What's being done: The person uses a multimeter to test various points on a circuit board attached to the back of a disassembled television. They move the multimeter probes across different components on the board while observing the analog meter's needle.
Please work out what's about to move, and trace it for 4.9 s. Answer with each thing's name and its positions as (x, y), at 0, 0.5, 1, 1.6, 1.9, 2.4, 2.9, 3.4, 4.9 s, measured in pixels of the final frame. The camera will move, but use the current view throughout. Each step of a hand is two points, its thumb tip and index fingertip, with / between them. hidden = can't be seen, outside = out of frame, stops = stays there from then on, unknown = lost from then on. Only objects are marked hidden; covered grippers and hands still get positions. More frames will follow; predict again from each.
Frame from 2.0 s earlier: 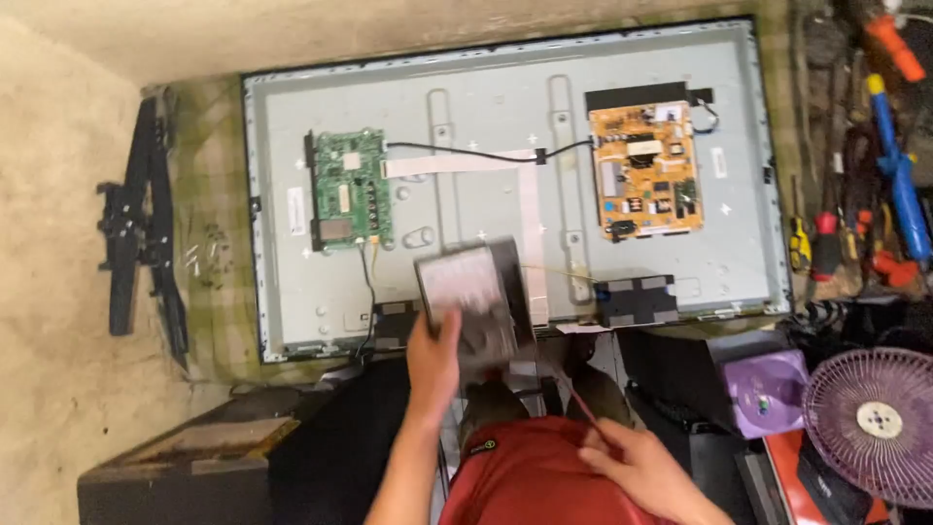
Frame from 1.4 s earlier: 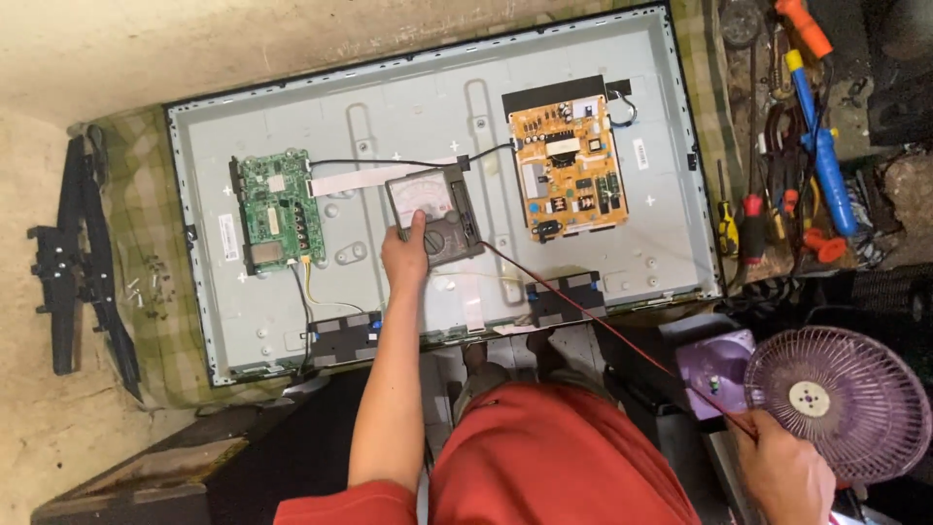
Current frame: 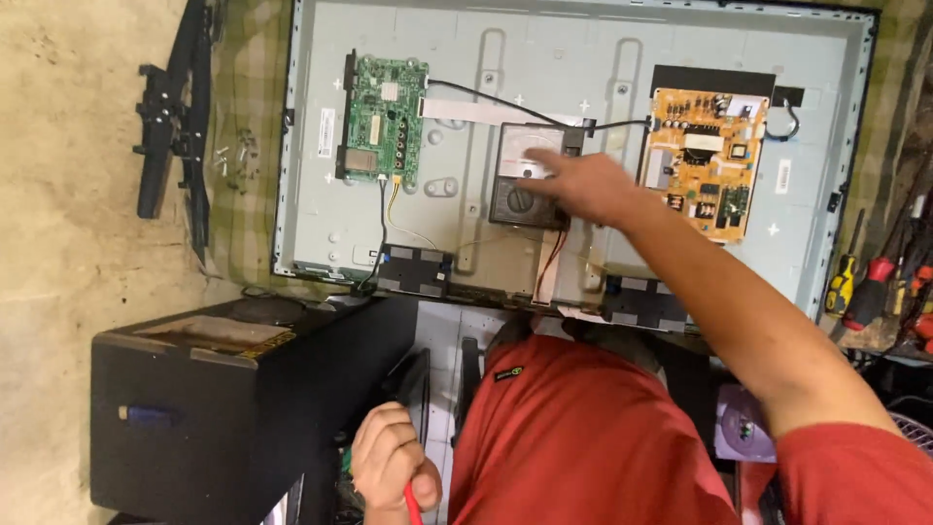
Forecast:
red multimeter probe: (413, 506) (402, 474) (415, 413) (427, 358) (425, 296) (692, 211) (715, 198) (731, 194) (753, 220)
black multimeter probe: hidden hidden hidden hidden (660, 262) (831, 258) (806, 213) (791, 202) (783, 202)
left hand: (422, 483)/(420, 458) (408, 447)/(424, 431) (415, 430)/(434, 374) (428, 362)/(432, 325) (422, 290)/(420, 273) (717, 208)/(717, 196) (740, 191)/(741, 184) (757, 186)/(755, 181) (776, 221)/(774, 205)
right hand: (547, 197)/(512, 179) (533, 222)/(523, 205) (517, 216)/(531, 220) (522, 219)/(540, 228) (683, 271)/(651, 242) (817, 252)/(833, 240) (800, 210)/(805, 203) (781, 197)/(779, 190) (775, 201)/(768, 185)

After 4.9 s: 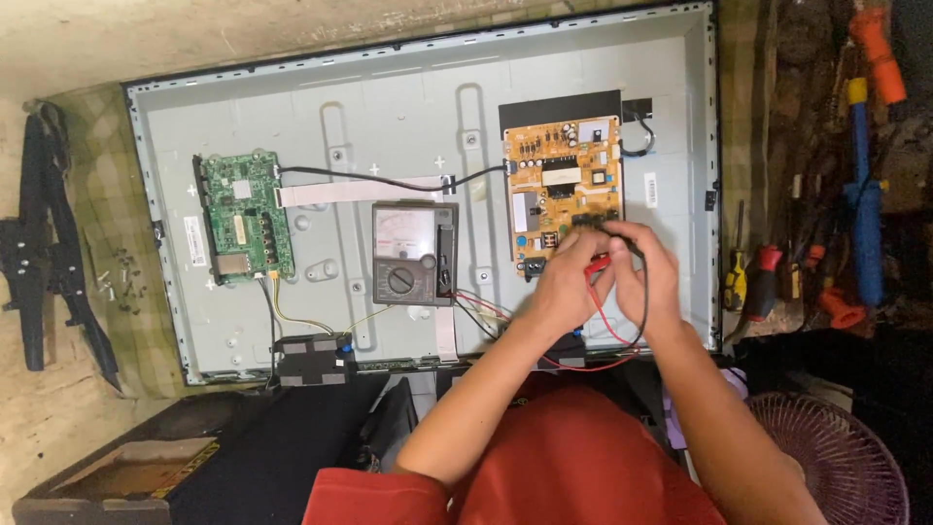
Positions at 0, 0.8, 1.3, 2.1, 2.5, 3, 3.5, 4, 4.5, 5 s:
red multimeter probe: (598, 264) (685, 237) (642, 230) (631, 228) (632, 230) (651, 244) (621, 383) (604, 392) (591, 392) (584, 388)
black multimeter probe: (622, 241) (573, 228) (576, 226) (582, 226) (586, 229) (589, 270) (588, 378) (573, 384) (559, 384) (551, 381)
left hand: (618, 261)/(614, 245) (596, 216)/(596, 209) (597, 215)/(596, 209) (600, 219)/(602, 211) (601, 222)/(603, 215) (609, 266)/(612, 254) (460, 304)/(453, 293) (412, 282)/(396, 288) stops
right hand: (616, 239)/(605, 226) (670, 231)/(675, 220) (633, 226)/(630, 218) (622, 226)/(620, 220) (621, 228)/(616, 220) (644, 243)/(633, 225) (617, 386)/(598, 378) (596, 393)/(581, 385) (581, 394)/(570, 384) (574, 393)/(562, 382)

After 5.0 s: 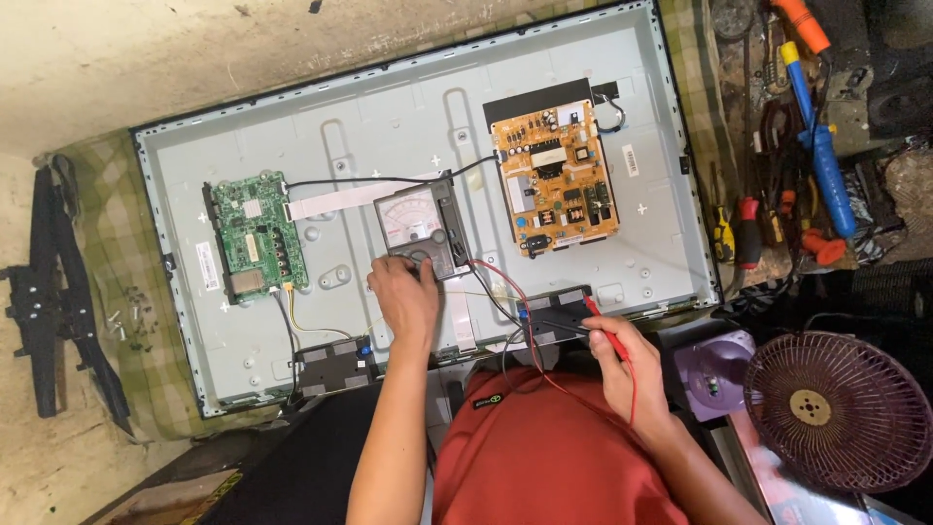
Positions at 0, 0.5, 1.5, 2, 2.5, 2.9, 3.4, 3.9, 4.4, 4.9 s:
red multimeter probe: (606, 328) (596, 328) (598, 327) (595, 322) (594, 295) (606, 297) (627, 258) (618, 163) (556, 132) (537, 137)
black multimeter probe: (574, 328) (557, 324) (559, 325) (556, 322) (553, 315) (504, 270) (490, 214) (501, 169) (494, 144) (497, 143)
left hand: (426, 265)/(412, 271) (403, 271)/(410, 268) (422, 263)/(426, 263) (426, 267)/(429, 263) (561, 324)/(565, 303) (515, 271)/(512, 255) (501, 211)/(497, 196) (509, 166)/(507, 155) (500, 134)/(496, 126) (504, 136)/(500, 129)
right hand: (598, 334)/(585, 326) (587, 334)/(575, 327) (589, 330)/(577, 325) (589, 328)/(576, 320) (575, 312)/(575, 291) (605, 296)/(593, 281) (623, 261)/(619, 247) (615, 169)/(612, 152) (552, 135)/(548, 125) (534, 141)/(528, 133)

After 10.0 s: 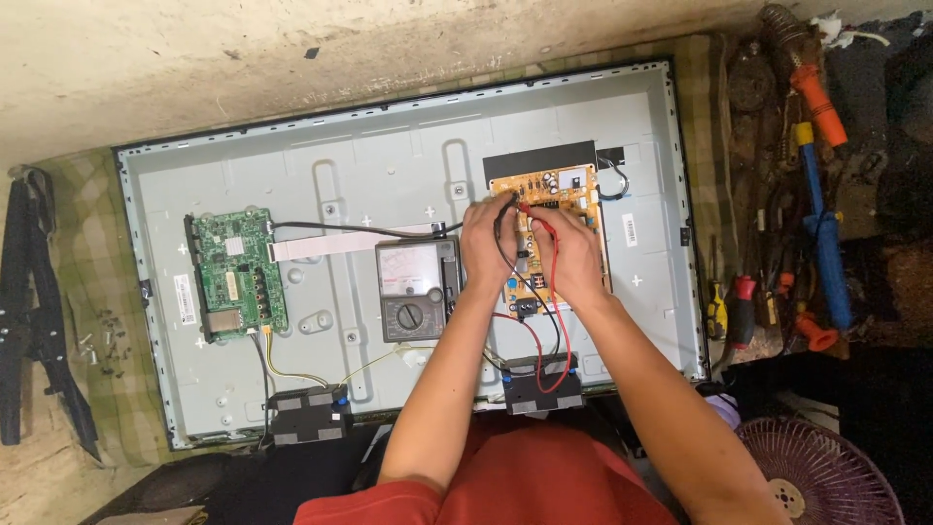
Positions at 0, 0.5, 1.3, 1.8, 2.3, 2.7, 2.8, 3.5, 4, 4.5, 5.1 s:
red multimeter probe: (536, 217) (537, 216) (537, 216) (547, 204) (548, 197) (541, 202) (539, 201) (542, 205) (539, 203) (540, 202) (553, 210)
right hand: (535, 223)/(526, 214) (537, 224)/(527, 213) (533, 221)/(525, 212) (548, 206)/(539, 197) (548, 200)/(540, 194) (547, 200)/(536, 194) (545, 200)/(539, 194) (544, 201)/(541, 197) (545, 202)/(542, 198) (548, 201)/(543, 195) (557, 216)/(546, 208)

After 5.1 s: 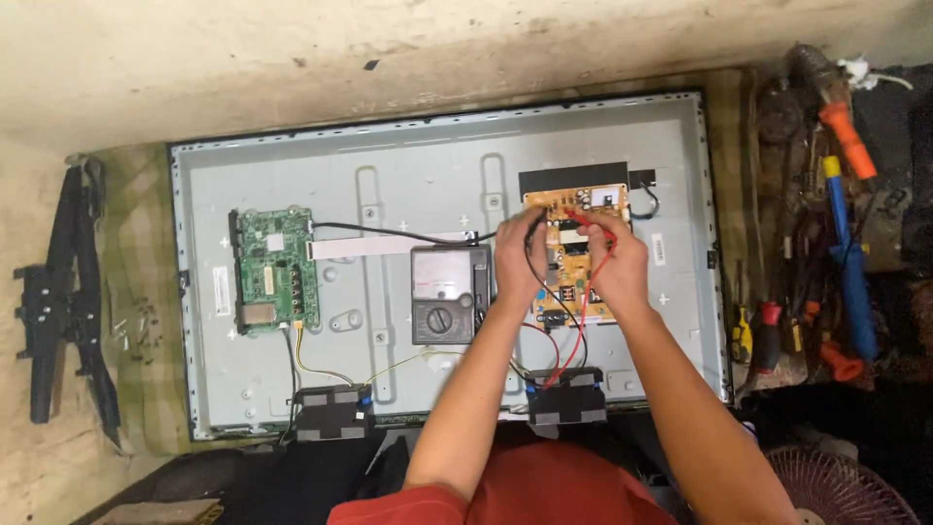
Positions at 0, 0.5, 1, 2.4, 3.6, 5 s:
black multimeter probe: (534, 227) (546, 218) (546, 217) (543, 219) (552, 220) (552, 208)
left hand: (545, 224)/(545, 211) (556, 215)/(557, 205) (557, 212)/(556, 204) (555, 218)/(556, 207) (563, 215)/(567, 208) (566, 204)/(567, 193)
right hand: (594, 230)/(584, 222) (587, 232)/(577, 224) (586, 231)/(577, 223) (594, 212)/(591, 204) (591, 208)/(585, 202) (601, 216)/(595, 211)

